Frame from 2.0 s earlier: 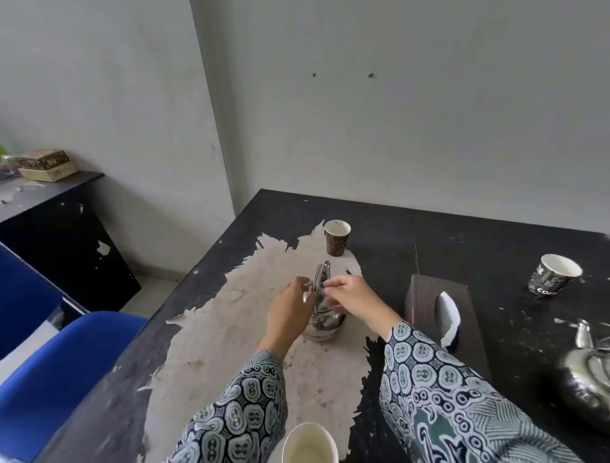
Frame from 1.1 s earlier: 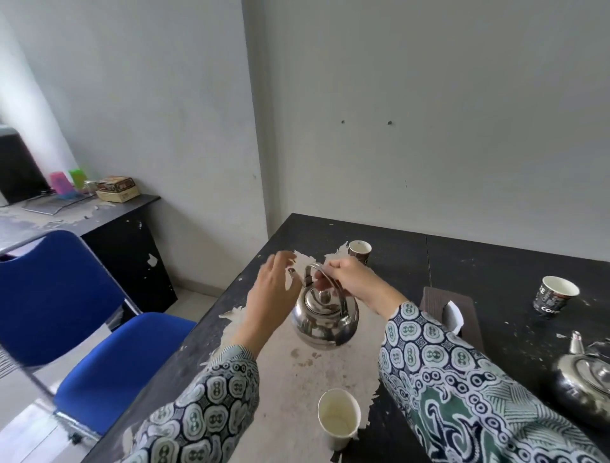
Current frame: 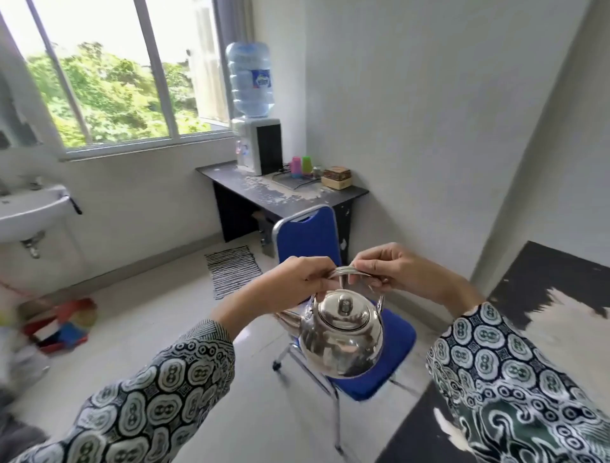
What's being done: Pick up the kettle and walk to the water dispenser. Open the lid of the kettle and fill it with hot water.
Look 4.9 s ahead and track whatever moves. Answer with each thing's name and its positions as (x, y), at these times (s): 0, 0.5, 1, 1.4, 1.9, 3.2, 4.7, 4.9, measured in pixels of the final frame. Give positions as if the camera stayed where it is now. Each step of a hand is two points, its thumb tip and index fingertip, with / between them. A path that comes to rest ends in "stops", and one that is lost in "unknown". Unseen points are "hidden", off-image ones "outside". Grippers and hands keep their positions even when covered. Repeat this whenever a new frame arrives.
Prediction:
small steel kettle: (341, 334) (229, 254) (195, 190) (187, 164) (193, 154) (212, 159) (217, 164) (218, 165)
round steel kettle lid: (344, 309) (220, 233) (186, 171) (177, 148) (186, 140) (208, 147) (213, 151) (211, 145)
left hand: (341, 282)/(338, 284) (230, 222)/(215, 229) (198, 163)/(189, 172) (189, 147)/(188, 148) (195, 140)/(192, 142) (215, 154)/(214, 156) (217, 163)/(222, 161) (218, 165)/(223, 161)
right hand: (353, 264)/(350, 283) (230, 219)/(229, 222) (195, 165)/(193, 164) (189, 145)/(186, 143) (197, 140)/(196, 140) (217, 157)/(216, 155) (218, 160)/(221, 165) (221, 154)/(219, 159)

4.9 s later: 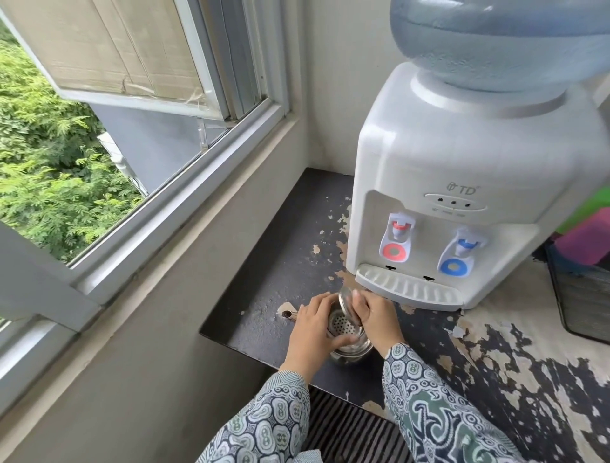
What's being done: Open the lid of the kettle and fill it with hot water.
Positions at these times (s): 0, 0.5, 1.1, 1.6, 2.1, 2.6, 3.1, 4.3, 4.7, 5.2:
small steel kettle: (347, 333) (347, 329) (347, 329) (356, 318) (389, 286) (384, 278) (382, 281) (387, 275) stops
round steel kettle lid: (348, 305) (406, 304) (407, 347) (413, 343) stops
red hot water tap lever: (395, 249) (395, 249) (395, 249) (395, 249) (395, 249) (395, 249) (393, 253) (405, 233) stops
left hand: (358, 337)/(338, 292) (358, 337)/(337, 294) (363, 353)/(334, 286) (364, 351)/(336, 282) (398, 306)/(371, 254) (398, 297)/(368, 255) (394, 296)/(362, 254) stops
right hand: (350, 288)/(356, 316) (408, 304)/(416, 317) (398, 331)/(401, 319) (381, 310)/(381, 297) (416, 276)/(414, 275) (388, 266)/(390, 268) (394, 255)/(395, 269) (390, 286)/(423, 254) (391, 284)/(425, 253) (398, 276)/(425, 253)

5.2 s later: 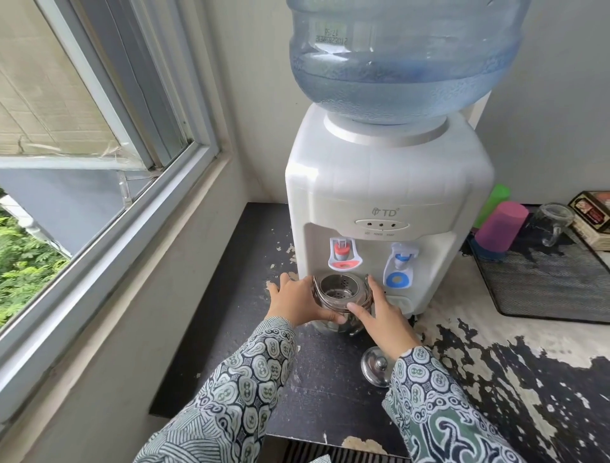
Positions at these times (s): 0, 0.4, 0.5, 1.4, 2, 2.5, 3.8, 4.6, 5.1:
small steel kettle: (340, 301) (341, 300) (341, 300) (340, 300) (339, 301) (339, 300) (338, 304) (338, 319) (314, 364)
left hand: (347, 321)/(313, 282) (347, 321)/(313, 283) (347, 321)/(314, 282) (346, 321)/(316, 279) (345, 322)/(317, 278) (345, 322)/(318, 277) (345, 326)/(319, 289) (346, 353)/(315, 293) (326, 400)/(282, 333)
right hand: (349, 300)/(371, 271) (350, 301)/(371, 272) (350, 301)/(370, 272) (351, 300)/(371, 272) (352, 302)/(371, 272) (352, 304)/(370, 272) (352, 286)/(355, 274) (358, 320)/(357, 297) (338, 364)/(340, 334)

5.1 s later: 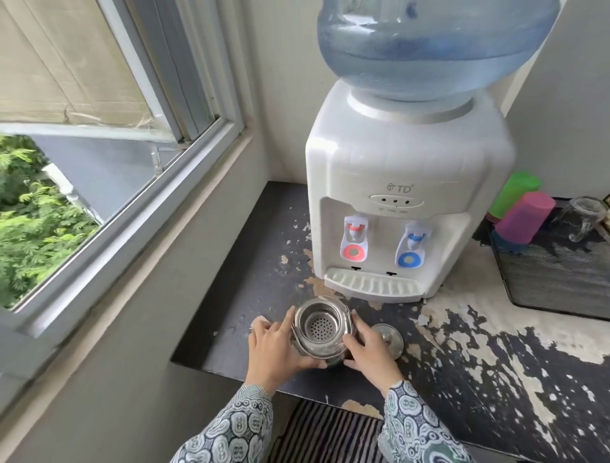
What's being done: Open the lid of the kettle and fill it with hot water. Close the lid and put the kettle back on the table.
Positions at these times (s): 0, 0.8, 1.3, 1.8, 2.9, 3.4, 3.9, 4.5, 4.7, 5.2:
small steel kettle: (321, 331) (332, 330) (327, 331) (328, 332) (332, 333) (332, 337) (338, 345) outside outside hidden
round steel kettle lid: (387, 342) (389, 335) (332, 319) (328, 321) (333, 323) (332, 324) (339, 332) outside outside hidden
left hand: (330, 363)/(293, 302) (338, 356)/(302, 299) (339, 357)/(302, 299) (336, 358)/(304, 299) (331, 356)/(307, 299) (318, 314)/(311, 299) (345, 322)/(334, 328) outside/(578, 460) outside unknown
right hand: (343, 333)/(348, 307) (391, 335)/(392, 330) (331, 335)/(330, 314) (331, 342)/(319, 311) (344, 366)/(332, 303) (339, 313)/(341, 316) (351, 324)/(350, 322) outside outside unknown

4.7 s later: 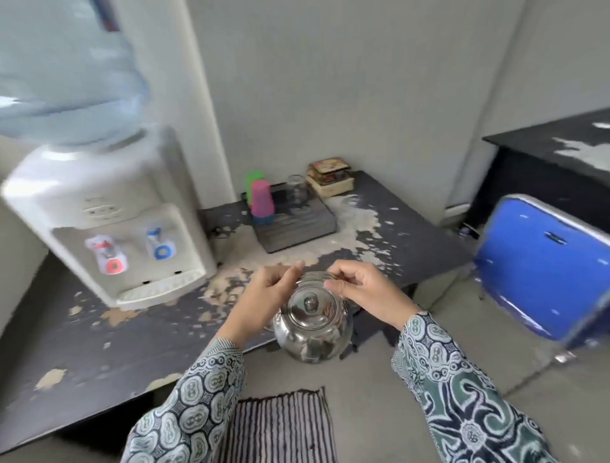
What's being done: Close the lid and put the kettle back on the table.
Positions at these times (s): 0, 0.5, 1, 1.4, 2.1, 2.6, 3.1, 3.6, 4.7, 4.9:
small steel kettle: (313, 323) outside outside outside outside outside outside outside outside outside
round steel kettle lid: (312, 305) outside outside outside outside outside outside outside outside outside
left hand: (307, 263)/(289, 296) outside outside outside outside outside outside outside outside outside
right hand: (321, 282)/(325, 289) outside outside outside outside outside outside outside outside outside

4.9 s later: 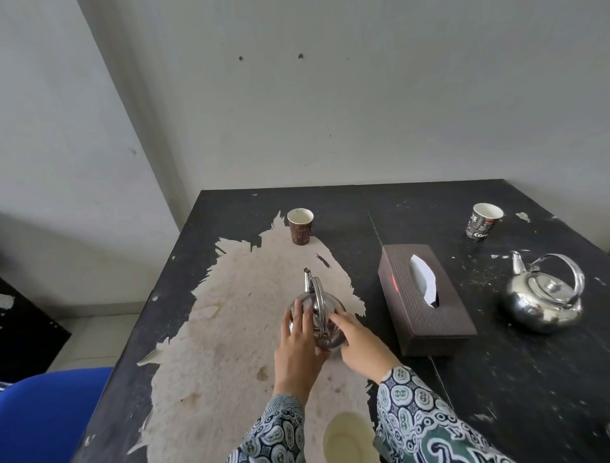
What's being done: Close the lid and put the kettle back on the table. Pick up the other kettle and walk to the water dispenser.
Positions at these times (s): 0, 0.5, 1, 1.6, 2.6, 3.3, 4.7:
small steel kettle: (318, 321) (319, 312) (343, 319) (343, 319) (343, 319) hidden hidden
round steel kettle lid: (319, 315) (320, 306) (332, 305) (348, 303) (348, 303) hidden hidden
larger steel kettle: (542, 300) (542, 300) (542, 300) (540, 301) (523, 315) (420, 388) hidden
left hand: (332, 344)/(306, 297) (326, 337)/(305, 288) (380, 275)/(365, 235) (565, 269)/(553, 245) (564, 288)/(559, 266) (513, 445)/(483, 424) unknown
right hand: (343, 341)/(323, 308) (342, 333)/(326, 301) (470, 315)/(452, 317) outside/(608, 272) outside/(595, 272) outside unknown

